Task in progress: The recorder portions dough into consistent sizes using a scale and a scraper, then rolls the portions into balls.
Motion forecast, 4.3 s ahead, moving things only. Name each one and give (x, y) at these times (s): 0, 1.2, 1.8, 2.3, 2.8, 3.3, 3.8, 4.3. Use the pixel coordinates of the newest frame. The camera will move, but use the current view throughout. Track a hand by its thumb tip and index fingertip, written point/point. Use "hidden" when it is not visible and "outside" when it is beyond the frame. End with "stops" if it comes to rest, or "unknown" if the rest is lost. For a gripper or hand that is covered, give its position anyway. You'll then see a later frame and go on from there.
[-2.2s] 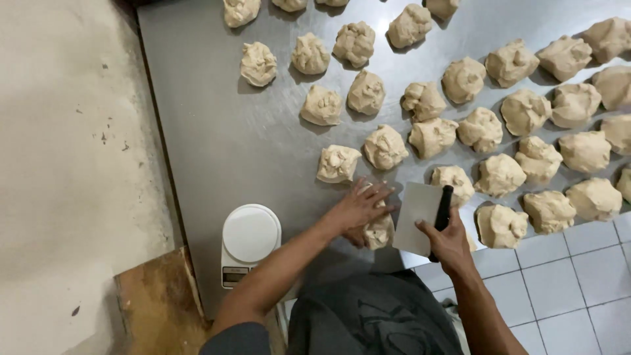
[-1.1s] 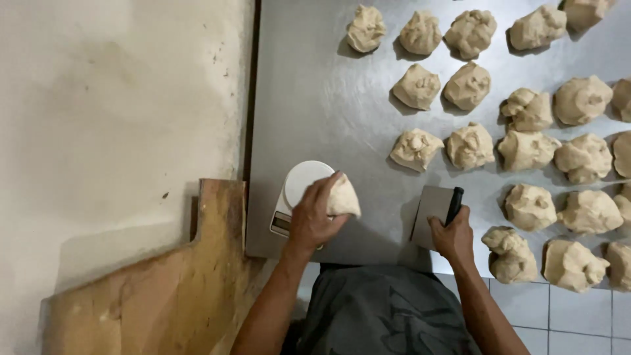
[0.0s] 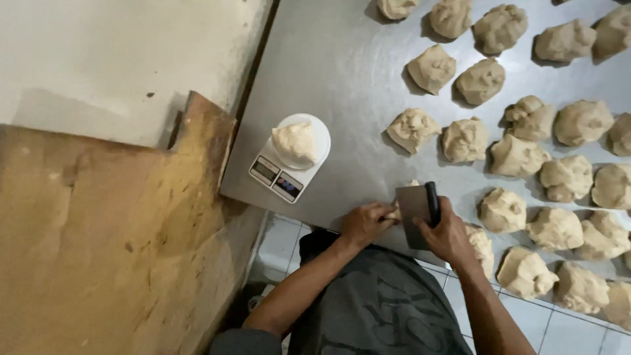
metal dough scraper with black handle: (418, 212) (442, 212) (415, 202) (415, 215) (449, 216) (429, 211) (421, 204) (441, 208)
lumpy dough portion: (295, 143) (295, 143) (295, 143) (316, 145) (318, 140) (318, 140) (327, 145) (318, 142)
small dough piece: (396, 210) (416, 196) (432, 195) (427, 198) (423, 201) (406, 199) (410, 200) (415, 200)
left hand: (395, 221)/(395, 209) (410, 212)/(408, 196) (396, 212)/(399, 206) (338, 151)/(331, 133) (418, 201)/(418, 187) (408, 202)/(406, 198) (354, 155)/(352, 146) (412, 206)/(422, 185)
right hand: (418, 219)/(437, 206) (435, 213)/(446, 203) (408, 215)/(430, 208) (409, 215)/(428, 208) (444, 216)/(453, 206) (423, 217)/(447, 212) (414, 209)/(438, 204) (437, 209)/(446, 198)

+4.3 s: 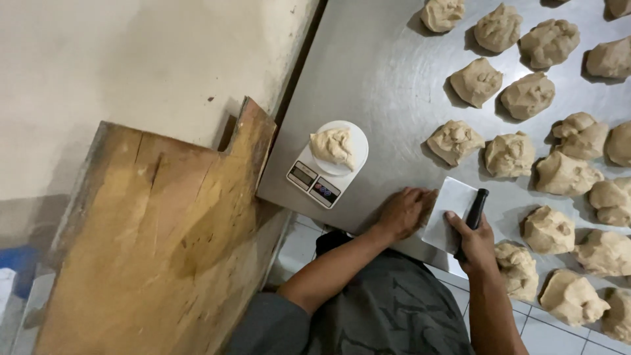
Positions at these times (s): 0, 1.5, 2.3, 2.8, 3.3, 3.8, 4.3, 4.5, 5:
metal dough scraper with black handle: (454, 214) (360, 169) (496, 203) (472, 221) (429, 202) (353, 176) (428, 178) (490, 202) (473, 232)
lumpy dough portion: (333, 146) (323, 151) (330, 155) (330, 155) (318, 153) stops
small dough piece: (429, 205) (424, 211) (426, 213) (419, 220) (419, 220) (419, 220) (420, 237) (431, 231) (425, 245)
left hand: (425, 211)/(435, 191) (337, 159)/(335, 153) (429, 240)/(428, 233) (357, 187)/(344, 136) (341, 169)/(329, 161) (332, 167)/(328, 163) (411, 235)/(408, 228) (425, 239)/(435, 229) (368, 196)/(362, 161)
right hand: (450, 215)/(459, 205) (357, 175)/(373, 161) (481, 203)/(504, 193) (465, 218)/(481, 210) (419, 200)/(436, 194) (348, 181)/(362, 165) (418, 181)/(438, 169) (472, 201)/(498, 189) (467, 226)/(486, 219)

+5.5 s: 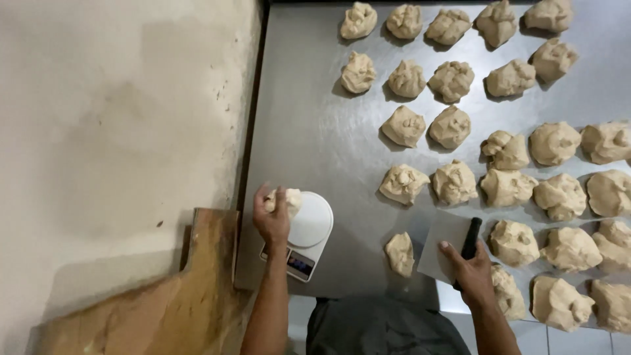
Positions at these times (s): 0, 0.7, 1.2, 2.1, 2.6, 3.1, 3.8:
metal dough scraper with black handle: (449, 247) (471, 251) (472, 254) (415, 260) (416, 246) (432, 252) (432, 252)
lumpy dough portion: (283, 201) (365, 124) stops
left hand: (285, 190)/(276, 184) (369, 203)/(349, 161) (410, 271)/(408, 224) (368, 271)/(352, 238) (380, 286)/(384, 267) (409, 308)/(411, 292) outside
right hand: (444, 244)/(455, 238) (461, 250)/(473, 244) (463, 257)/(477, 248) (414, 256)/(425, 248) (423, 257)/(442, 241) (416, 285)/(420, 275) outside

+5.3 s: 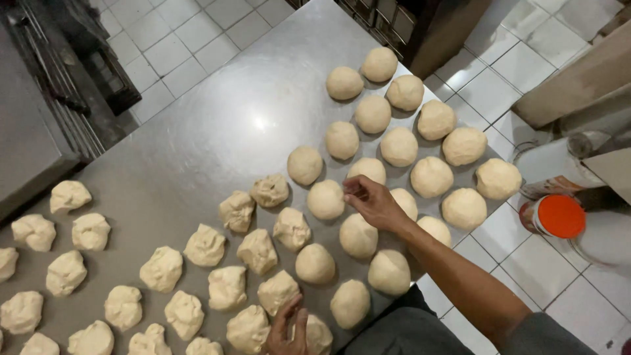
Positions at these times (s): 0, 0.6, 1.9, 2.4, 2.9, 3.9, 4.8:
smooth round dough ball: (436, 119) (420, 107) (370, 325) outside outside outside outside
left hand: (306, 313)/(300, 301) (355, 273)/(347, 260) (367, 335)/(358, 321) outside outside outside outside
right hand: (346, 197)/(346, 186) (401, 120)/(417, 100) (338, 180)/(317, 168) outside outside outside outside

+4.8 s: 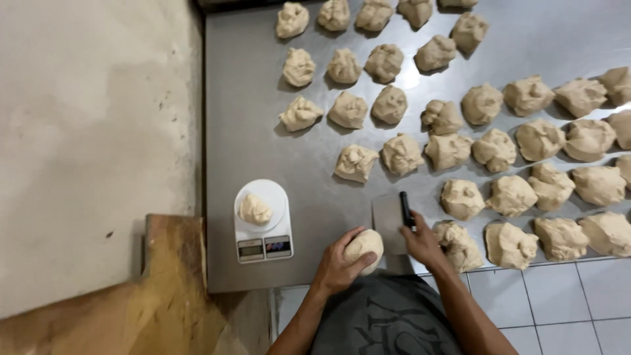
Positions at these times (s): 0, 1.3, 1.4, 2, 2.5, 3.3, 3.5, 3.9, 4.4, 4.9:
metal dough scraper with black handle: (393, 221) (417, 186) (417, 186) (417, 186) (417, 186) (417, 186) hidden hidden hidden hidden
smooth round dough ball: (364, 249) (582, 268) outside outside outside outside outside stops
left hand: (374, 254)/(364, 228) (606, 277)/(573, 246) outside outside outside unknown
right hand: (404, 227)/(410, 212) (581, 282)/(574, 259) outside/(629, 267) outside outside outside outside outside outside outside

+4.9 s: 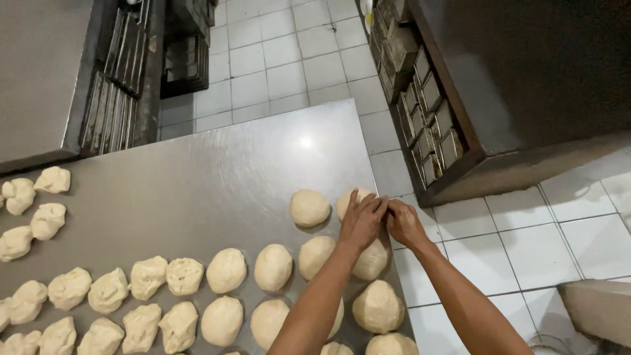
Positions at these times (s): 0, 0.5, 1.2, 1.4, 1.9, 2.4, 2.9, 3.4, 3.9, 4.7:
left hand: (376, 215)/(386, 195) (376, 204)/(378, 203) (380, 259)/(391, 228) (375, 245)/(386, 228) (380, 241)/(382, 237) (390, 307)/(398, 281) (404, 307)/(394, 288) outside/(415, 337) (400, 344)/(405, 337) outside
right hand: (388, 209)/(385, 202) (416, 201)/(413, 212) (393, 245)/(385, 232) (391, 240)/(391, 240) (417, 277)/(411, 283) (402, 298)/(394, 281) (443, 311)/(435, 321) (414, 347)/(410, 338) outside outside

